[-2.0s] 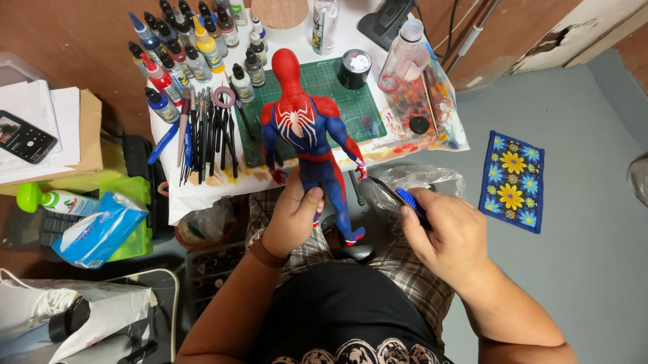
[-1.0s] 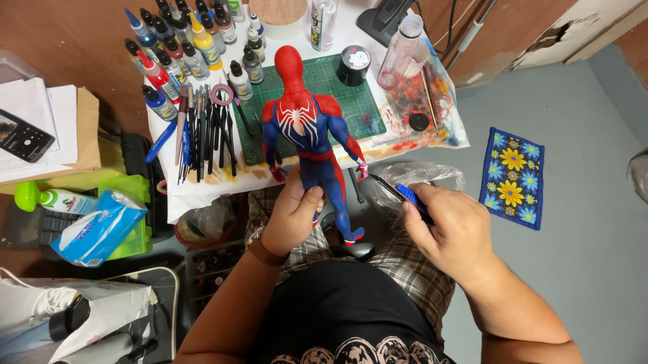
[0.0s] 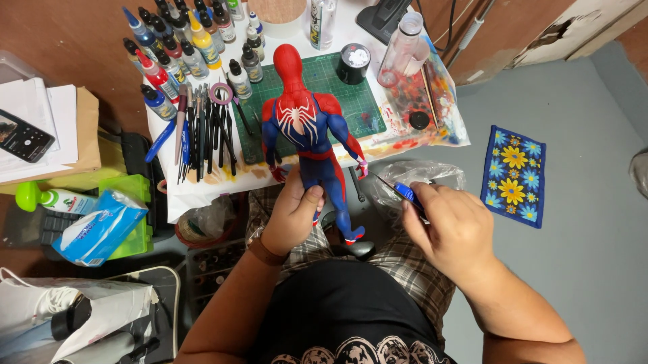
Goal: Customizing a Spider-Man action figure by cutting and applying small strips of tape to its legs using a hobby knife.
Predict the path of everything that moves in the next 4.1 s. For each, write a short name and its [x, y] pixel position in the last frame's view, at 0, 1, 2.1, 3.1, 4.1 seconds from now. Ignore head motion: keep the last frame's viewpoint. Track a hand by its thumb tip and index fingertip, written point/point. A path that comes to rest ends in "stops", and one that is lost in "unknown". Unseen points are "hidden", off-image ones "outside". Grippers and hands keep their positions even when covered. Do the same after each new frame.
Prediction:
Spider-Man action figure: [310, 143] [307, 141] [318, 158] stops
blue utility knife: [407, 194] [405, 195] [426, 182] [421, 182] [417, 174]
right hand: [406, 204]/[414, 190] [406, 203]/[414, 188] [376, 176]/[400, 177] [380, 177]/[396, 178] [378, 177]/[392, 173]

